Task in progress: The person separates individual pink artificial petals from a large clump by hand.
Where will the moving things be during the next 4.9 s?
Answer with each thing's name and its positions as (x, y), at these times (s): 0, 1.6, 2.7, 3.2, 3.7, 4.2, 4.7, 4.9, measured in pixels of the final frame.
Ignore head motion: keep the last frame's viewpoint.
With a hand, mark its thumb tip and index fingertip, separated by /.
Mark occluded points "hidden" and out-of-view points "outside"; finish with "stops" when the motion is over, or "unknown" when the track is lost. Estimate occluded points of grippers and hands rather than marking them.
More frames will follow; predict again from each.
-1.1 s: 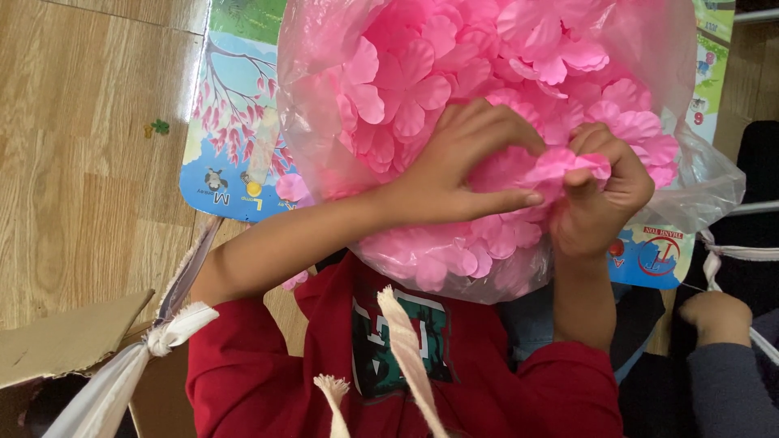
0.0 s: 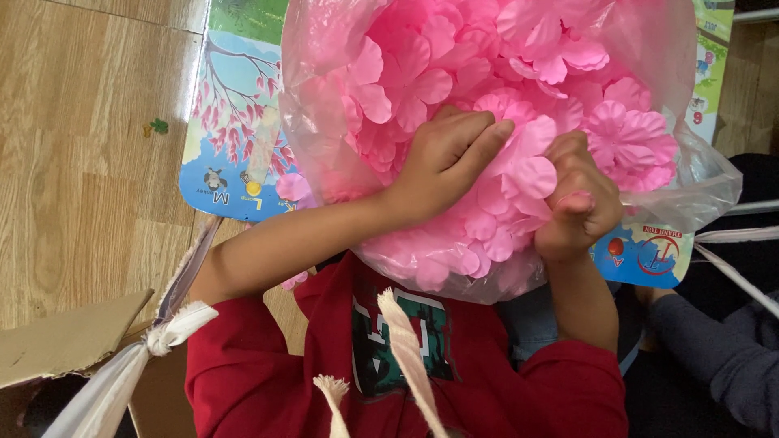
pink fabric petal cluster: (520, 158) (481, 103) (500, 97) stops
pink artificial petal: hidden hidden hidden hidden hidden hidden (458, 340) (570, 231)
pink artificial petal: hidden hidden hidden hidden hidden hidden (556, 387) (665, 319)
left hand: (504, 126)/(472, 162) (471, 105)/(474, 116) (491, 109)/(493, 117) (501, 119)/(502, 126) (503, 119)/(502, 127) (502, 122)/(500, 129) (497, 127)/(495, 134) (498, 127)/(495, 136)
right hand: (585, 213)/(549, 212) outside/(497, 415) (462, 299)/(458, 286) (468, 302)/(462, 292) (449, 298)/(437, 295) (436, 295)/(418, 301) (540, 388)/(490, 379) (687, 335)/(615, 303)

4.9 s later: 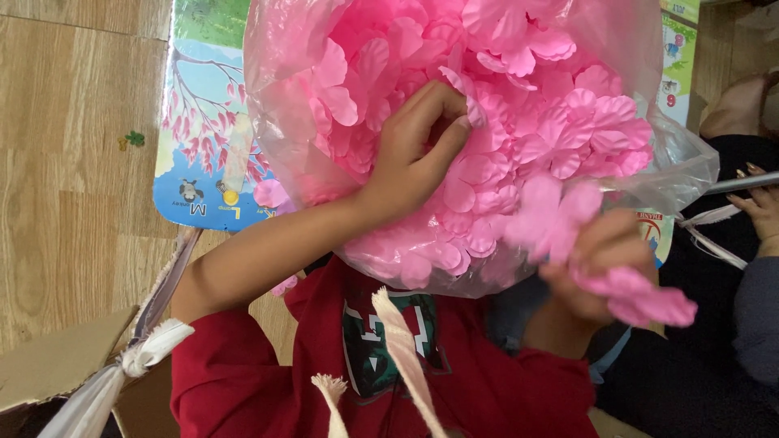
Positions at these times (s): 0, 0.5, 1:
pink artificial petal: (548, 219) (495, 134) (505, 133)
left hand: (465, 120)/(463, 129) (504, 163)/(472, 99) (489, 148)/(474, 103)
right hand: (663, 314)/(594, 286) (504, 151)/(541, 61) (501, 201)/(578, 115)

